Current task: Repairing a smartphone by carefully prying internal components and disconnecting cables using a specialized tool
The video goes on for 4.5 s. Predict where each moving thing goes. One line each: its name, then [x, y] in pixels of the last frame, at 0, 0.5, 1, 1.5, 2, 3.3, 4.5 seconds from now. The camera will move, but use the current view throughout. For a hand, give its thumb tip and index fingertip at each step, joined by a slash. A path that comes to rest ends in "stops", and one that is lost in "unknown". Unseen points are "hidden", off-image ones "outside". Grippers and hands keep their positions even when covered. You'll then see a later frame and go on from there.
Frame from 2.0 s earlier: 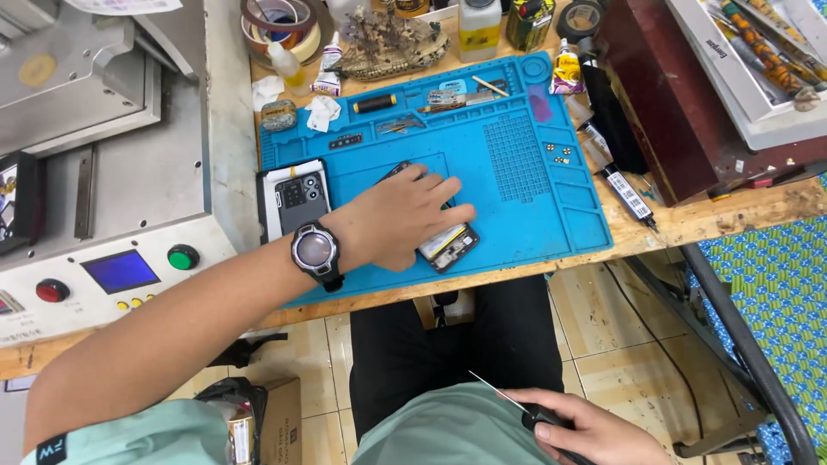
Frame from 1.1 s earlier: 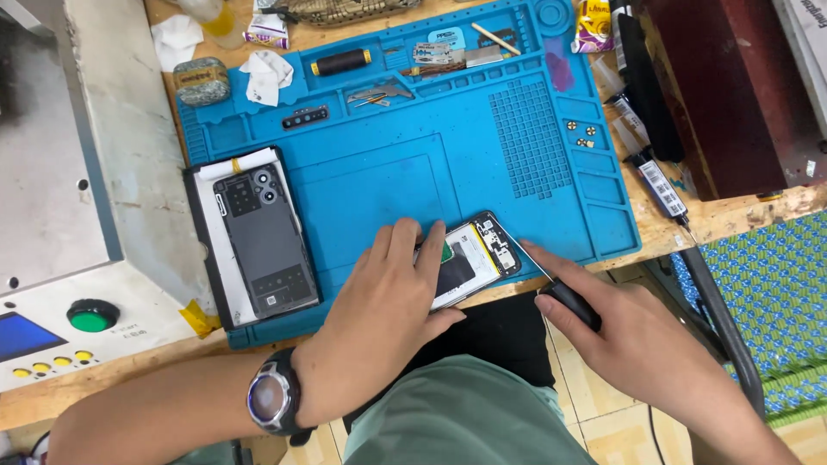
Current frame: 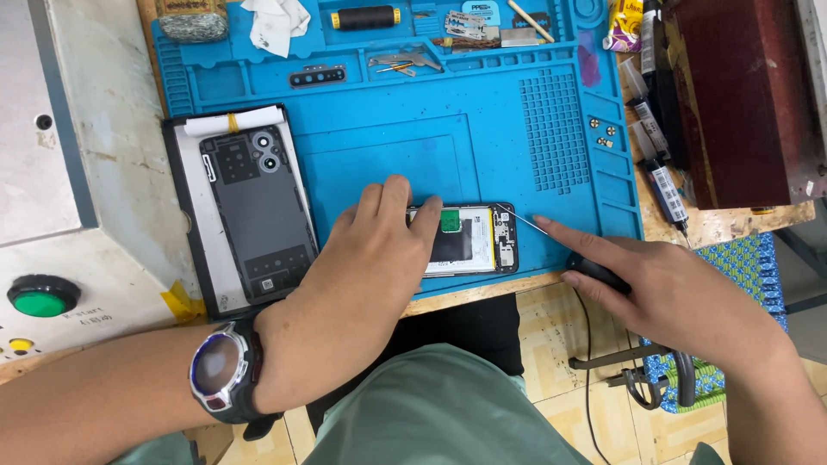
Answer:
opened smartphone with exposed battery: [446, 240] [441, 242] [440, 244] [442, 244] [431, 254] [430, 223] [424, 222]
black-handled screwdriver-like pry tool: [578, 261] [574, 261] [568, 261] [564, 260] [571, 383] [574, 261] [563, 260]
left hand: [371, 271]/[435, 196] [353, 272]/[398, 201] [345, 279]/[391, 225] [355, 263]/[390, 227] [509, 372]/[494, 387] [500, 328]/[494, 321] [492, 320]/[483, 320]
right hand: [573, 285]/[542, 218] [570, 288]/[539, 218] [567, 285]/[535, 218] [560, 284]/[528, 216] [574, 408]/[534, 348] [579, 287]/[551, 221] [570, 286]/[538, 220]

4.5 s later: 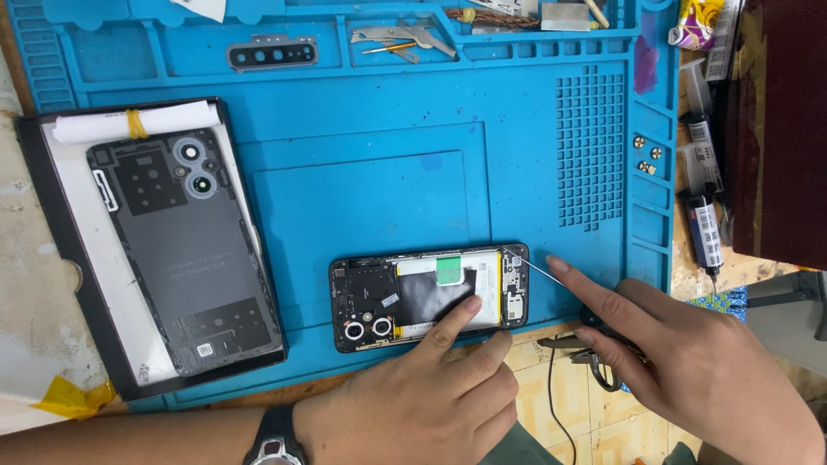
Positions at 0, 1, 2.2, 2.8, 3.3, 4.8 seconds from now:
black-handled screwdriver-like pry tool: [585, 314] [587, 309] [584, 318] [583, 318] [583, 313] [562, 303]
left hand: [507, 415]/[490, 397] [508, 416]/[498, 398] [508, 405]/[498, 397] [517, 405]/[490, 405] [516, 404]/[488, 401] [511, 413]/[492, 415]
right hand: [589, 343]/[560, 262] [588, 339]/[556, 257] [575, 342]/[551, 260] [574, 340]/[547, 260] [577, 332]/[546, 255] [563, 326]/[524, 252]

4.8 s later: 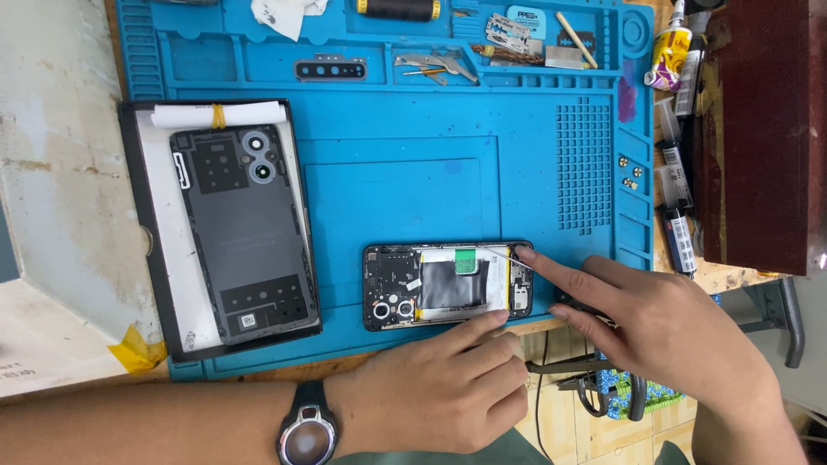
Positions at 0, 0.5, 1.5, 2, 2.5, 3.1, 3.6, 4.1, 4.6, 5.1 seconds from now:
opened smartphone with exposed battery: [447, 284] [447, 280] [447, 280] [447, 280] [447, 280] [447, 280] [450, 277] [480, 318] stops
black-handled screwdriver-like pry tool: [562, 294] [583, 322] outside [487, 443] [466, 422] [477, 461] [549, 464] [565, 374] [557, 348] [549, 356]
left hand: [523, 382]/[505, 387] outside outside outside outside outside [452, 371]/[495, 290] [507, 400]/[477, 388] [491, 383]/[444, 362] [488, 387]/[440, 359]
right hand: [563, 316]/[529, 250] [579, 342]/[548, 274] outside/[465, 455] unknown

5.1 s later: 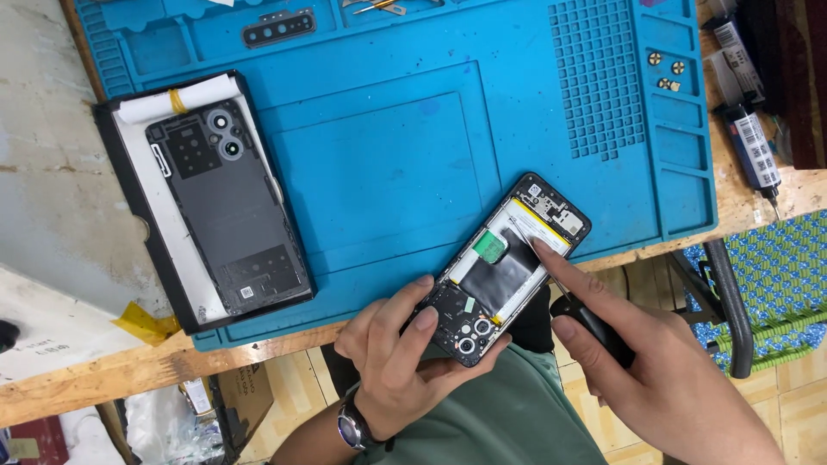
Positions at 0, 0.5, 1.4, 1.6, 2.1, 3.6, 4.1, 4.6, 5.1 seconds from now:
opened smartphone with exposed battery: [504, 267] [504, 267] [502, 266] [503, 265] [502, 265] [496, 269] [511, 243] stops
left hand: [506, 343]/[428, 314] [506, 342]/[429, 314] [505, 340]/[428, 315] [504, 343]/[428, 310] [505, 341]/[428, 310] [501, 341]/[477, 293] [533, 312]/[497, 270] stops

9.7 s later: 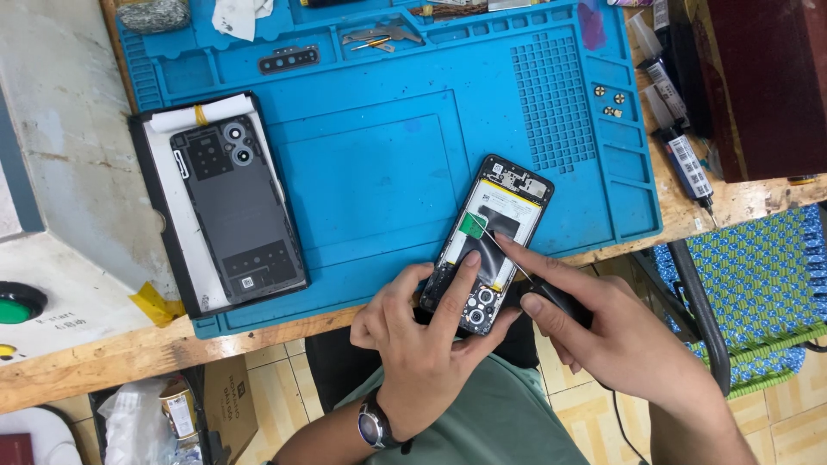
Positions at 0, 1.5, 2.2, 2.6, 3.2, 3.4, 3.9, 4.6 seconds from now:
right hand: [531, 302]/[500, 239] [534, 304]/[502, 245] [536, 308]/[501, 247] [535, 304]/[501, 246] [532, 308]/[497, 249] [532, 307]/[499, 249] [531, 314]/[496, 251] [530, 319]/[494, 256]

